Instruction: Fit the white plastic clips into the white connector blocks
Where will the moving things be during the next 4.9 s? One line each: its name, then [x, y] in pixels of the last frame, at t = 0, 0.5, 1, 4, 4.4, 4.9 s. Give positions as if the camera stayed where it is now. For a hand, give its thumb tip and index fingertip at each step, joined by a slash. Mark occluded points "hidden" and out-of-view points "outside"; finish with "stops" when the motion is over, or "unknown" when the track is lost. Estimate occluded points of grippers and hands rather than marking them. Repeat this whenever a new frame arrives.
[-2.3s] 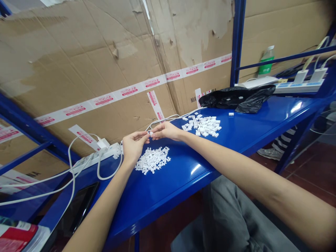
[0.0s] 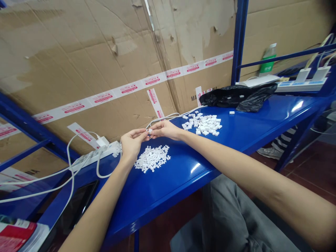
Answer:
left hand: [151, 131]/[147, 130] [150, 132]/[147, 130] [152, 133]/[148, 132] [72, 89]/[115, 97] [149, 124]/[151, 129] [157, 126]/[158, 129]
right hand: [149, 135]/[148, 133] [149, 134]/[148, 133] [150, 135]/[147, 133] [158, 139]/[155, 139] [161, 146]/[160, 153] [164, 147]/[161, 152]

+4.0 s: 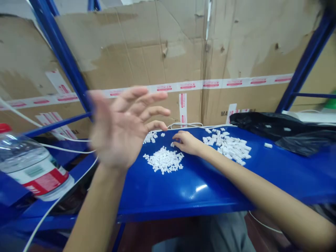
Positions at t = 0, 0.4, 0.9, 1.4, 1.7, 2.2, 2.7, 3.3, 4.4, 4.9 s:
white connector block: [163, 134] [163, 134] [163, 134] [163, 134] [163, 134] [179, 132] stops
white plastic clip: hidden hidden hidden hidden [178, 132] [182, 142] [181, 139] [181, 140] [181, 141] hidden
left hand: [128, 81]/[154, 94] [171, 126]/[171, 131] [176, 130]/[177, 132] [174, 137]/[176, 138] [178, 138]/[179, 137] [177, 145]/[181, 142] [182, 145]/[183, 143] stops
right hand: [174, 143]/[171, 142] [175, 151]/[171, 157] [177, 153]/[173, 157] [178, 139]/[175, 141] [181, 133]/[177, 135] [183, 143]/[181, 145] [184, 139]/[179, 142] [183, 140]/[178, 143] [187, 142]/[181, 147] [187, 142]/[181, 144]

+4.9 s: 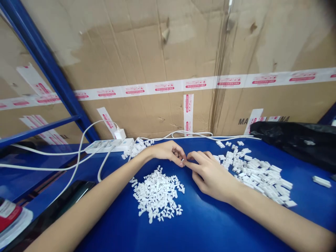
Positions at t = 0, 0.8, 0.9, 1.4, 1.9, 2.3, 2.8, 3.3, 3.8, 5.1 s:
white connector block: hidden hidden hidden [202, 164] [202, 164] [199, 170] [193, 178] [194, 174] [191, 176] [191, 175]
left hand: [185, 167]/[186, 162] [144, 140]/[142, 138] [152, 143]/[151, 142] [184, 182]/[180, 175] [187, 193]/[187, 193] [186, 189]/[184, 189] [187, 197]/[184, 193] [186, 192]/[187, 183] [182, 189]/[180, 191] [186, 183]/[187, 180]
right hand: [193, 168]/[183, 167] [195, 163]/[198, 164] [195, 162]/[202, 162] [200, 169]/[206, 167] [201, 171]/[210, 178] [195, 175]/[201, 173] [192, 184]/[189, 182] [193, 178]/[191, 176] [191, 183]/[186, 177] [189, 181]/[186, 175]

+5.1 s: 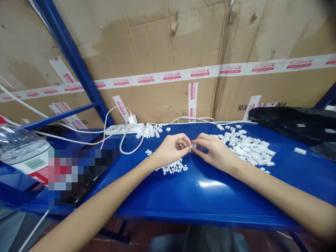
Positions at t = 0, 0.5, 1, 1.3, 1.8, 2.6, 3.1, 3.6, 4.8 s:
white connector block: [194, 146] [193, 147] [192, 148] [192, 147] [191, 141] [181, 135] [182, 135] [188, 141] [188, 141]
left hand: [190, 149]/[191, 147] [192, 151]/[191, 149] [192, 150]/[188, 150] [193, 150]/[189, 145] [191, 144]/[186, 147] [183, 137]/[178, 140] [183, 134]/[179, 140] [189, 143]/[186, 147] [189, 144]/[185, 148]
right hand: [192, 149]/[190, 146] [192, 150]/[190, 149] [192, 151]/[187, 148] [194, 151]/[186, 147] [193, 148]/[187, 137] [185, 167]/[181, 166] [184, 165]/[183, 163] [187, 163]/[186, 165] [187, 163]/[186, 165]

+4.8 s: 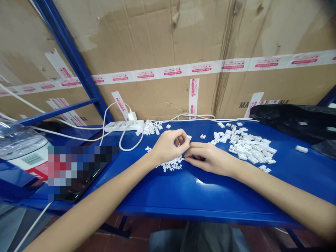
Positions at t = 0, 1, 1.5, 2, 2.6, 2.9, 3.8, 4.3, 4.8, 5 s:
white connector block: [188, 138] [187, 136] [188, 136] [190, 139] [190, 139] [191, 141] [192, 138] [195, 140] stops
left hand: [189, 141]/[186, 144] [188, 139]/[187, 142] [188, 137]/[188, 141] [190, 140]/[190, 142] [190, 142]/[191, 143] [190, 143]/[190, 145] [192, 146]/[190, 141] [191, 145]/[193, 144] stops
right hand: [187, 160]/[187, 163] [193, 141]/[192, 144] [193, 140]/[189, 140] [192, 142]/[193, 144] [193, 142]/[193, 145] [194, 143]/[194, 145] [192, 141]/[192, 142] [190, 144]/[195, 150] [192, 143]/[201, 152] [192, 142]/[202, 152]

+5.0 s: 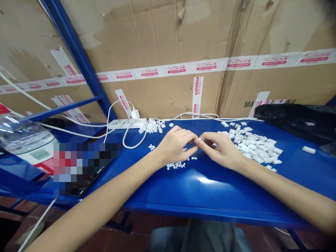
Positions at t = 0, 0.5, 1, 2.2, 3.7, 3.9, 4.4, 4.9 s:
white connector block: hidden hidden hidden [206, 136] [197, 143] [197, 143] [196, 141] [196, 140]
left hand: [197, 145]/[197, 144] [195, 143]/[197, 142] [195, 142]/[197, 140] [186, 139]/[184, 138] [189, 144]/[190, 146] [188, 143]/[191, 144] [193, 142]/[195, 143] [192, 142]/[193, 143]
right hand: [196, 141]/[206, 150] [196, 141]/[205, 150] [196, 140]/[206, 150] [208, 138]/[202, 134] [200, 146]/[191, 141] [200, 146]/[191, 141] [200, 145]/[190, 129] [198, 143]/[189, 131]

